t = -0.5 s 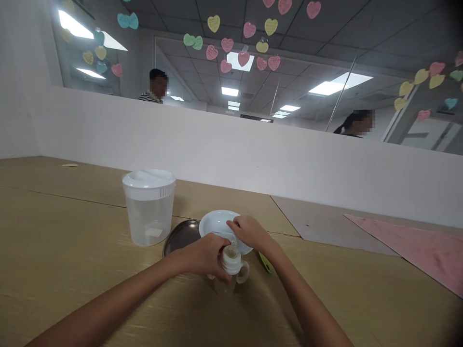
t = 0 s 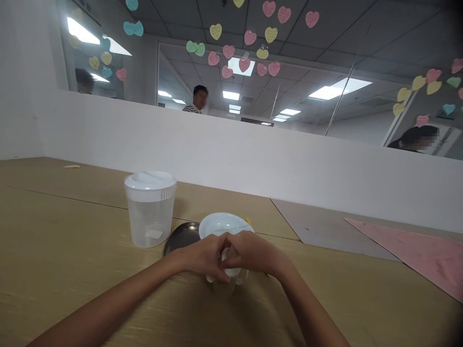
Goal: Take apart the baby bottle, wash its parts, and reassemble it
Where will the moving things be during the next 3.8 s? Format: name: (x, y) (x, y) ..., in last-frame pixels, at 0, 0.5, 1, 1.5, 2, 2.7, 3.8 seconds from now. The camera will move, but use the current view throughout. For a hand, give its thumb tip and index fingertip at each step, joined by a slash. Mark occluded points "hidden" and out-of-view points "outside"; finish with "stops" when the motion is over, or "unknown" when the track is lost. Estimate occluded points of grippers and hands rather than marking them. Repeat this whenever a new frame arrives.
white bottle screw ring: (229, 260) (230, 258) (235, 225) (240, 209) (243, 210) (222, 223) (223, 222)
clear silicone bottle nipple: (232, 249) (232, 248) (241, 219) (247, 205) (249, 206) (231, 217) (232, 222)
weighted bottle straw with disc: hidden hidden (229, 246) (224, 229) (224, 237) hidden hidden
left hand: (228, 285)/(236, 252) (230, 288)/(240, 255) (236, 272)/(240, 234) (227, 220)/(230, 228) (223, 237)/(223, 237) (236, 229)/(238, 213) (232, 231)/(232, 212)
right hand: (227, 268)/(222, 258) (232, 247)/(235, 251) (248, 217)/(240, 216) (253, 203)/(251, 199) (255, 203)/(251, 198) (227, 217)/(225, 214) (231, 215)/(230, 215)

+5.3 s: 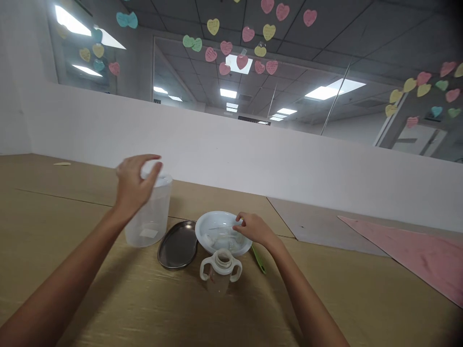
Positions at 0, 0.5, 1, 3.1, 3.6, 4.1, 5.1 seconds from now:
clear plastic pitcher with white lid: (150, 212) (159, 209) (166, 206) (152, 210) (142, 213) stops
yellow sponge brush with green handle: (253, 250) (253, 250) (253, 250) (253, 250) (253, 250) (255, 246) (271, 228)
right hand: (235, 227)/(236, 223) (243, 222)/(244, 223) (244, 222)/(246, 224) (246, 223)/(248, 226) unknown

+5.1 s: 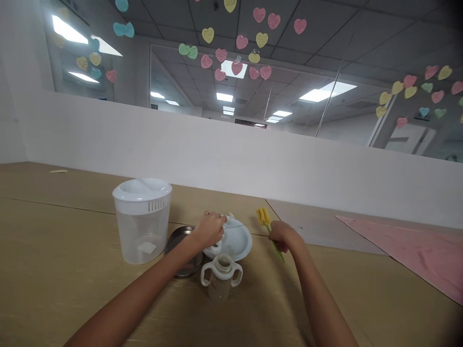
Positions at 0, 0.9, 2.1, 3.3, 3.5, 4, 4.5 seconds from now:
weighted bottle straw with disc: (229, 218) (219, 205) (216, 204) (213, 207) (211, 212) (210, 215) (210, 216)
yellow sponge brush with green handle: (270, 230) (244, 213) (243, 204) (238, 217) (237, 223) (237, 226) (236, 228)
left hand: (221, 227)/(226, 224) (222, 206)/(225, 213) (223, 204)/(222, 209) (219, 198)/(221, 197) (221, 200)/(221, 199) (223, 204)/(219, 202) (223, 204)/(217, 202)
right hand: (273, 240)/(272, 243) (250, 221)/(248, 221) (249, 210)/(249, 214) (246, 220)/(257, 233) (245, 226)/(258, 238) (244, 228)/(258, 240) (244, 230)/(257, 242)

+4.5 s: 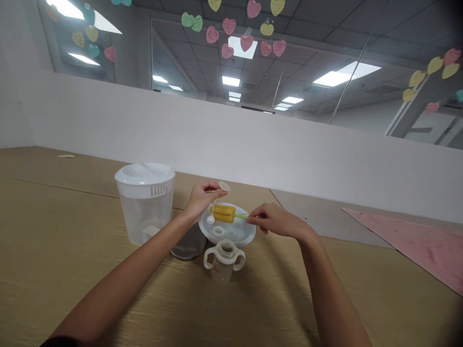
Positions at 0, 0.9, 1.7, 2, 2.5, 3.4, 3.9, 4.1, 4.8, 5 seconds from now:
clear bottle cap: (222, 226) (222, 226) (222, 226) (223, 226) (220, 204) (217, 175) (227, 183) stops
weighted bottle straw with disc: (214, 203) (212, 199) (180, 239) (173, 239) stops
yellow sponge brush with green handle: (241, 216) (243, 213) (249, 212) (249, 211) (251, 204) (246, 192) stops
left hand: (227, 192)/(222, 190) (222, 194)/(218, 191) (195, 222)/(193, 220) (221, 220)/(224, 216) (220, 210)/(226, 198) (218, 175)/(217, 167) (226, 187)/(221, 179) (224, 184)/(218, 186) (226, 188)/(220, 184) (228, 193)/(221, 181)
right hand: (249, 218)/(261, 230) (252, 218)/(267, 231) (254, 214)/(256, 222) (255, 214)/(256, 221) (256, 204)/(259, 214) (248, 199)/(267, 209) (251, 196)/(262, 204) stops

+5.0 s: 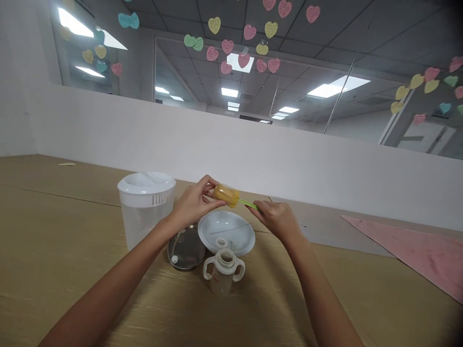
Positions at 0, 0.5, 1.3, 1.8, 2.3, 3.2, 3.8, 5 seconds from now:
clear bottle cap: (226, 195) (226, 193) (227, 196) (207, 185) (191, 224) (192, 228) stops
yellow sponge brush with green handle: (243, 202) (244, 200) (244, 202) (243, 199) (251, 198) (249, 200) (249, 201) (242, 208)
left hand: (227, 201)/(220, 190) (225, 203)/(217, 189) (224, 191)/(219, 193) (213, 191)/(211, 177) (190, 219)/(198, 213) (201, 219)/(203, 218) (231, 238)/(233, 236) (214, 199)/(212, 201)
right hand: (251, 206)/(259, 212) (248, 206)/(257, 210) (249, 207)/(256, 207) (248, 205)/(261, 216) (254, 204)/(267, 219) (251, 206)/(263, 220) (251, 207)/(266, 221) (247, 214)/(267, 221)

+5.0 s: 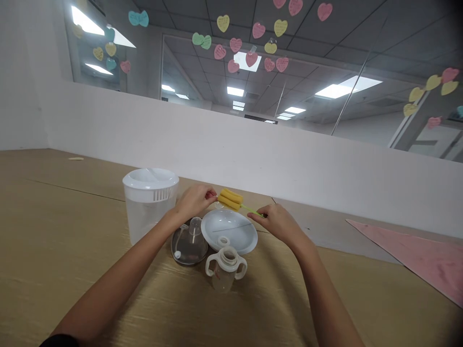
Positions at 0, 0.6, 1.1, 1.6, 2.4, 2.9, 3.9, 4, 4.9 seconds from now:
white bottle screw ring: (224, 241) (224, 241) (224, 241) (224, 241) (224, 241) (224, 241) (222, 189) (222, 190) (224, 193)
clear silicone bottle nipple: (219, 205) (224, 207) (220, 205) (217, 206) (190, 243) stops
left hand: (218, 197)/(215, 199) (223, 200)/(225, 198) (218, 199)/(219, 199) (213, 198)/(208, 200) (196, 234)/(200, 230) (224, 243)/(223, 244) (218, 184)/(221, 190) (218, 183)/(221, 188) (222, 200)/(227, 183)

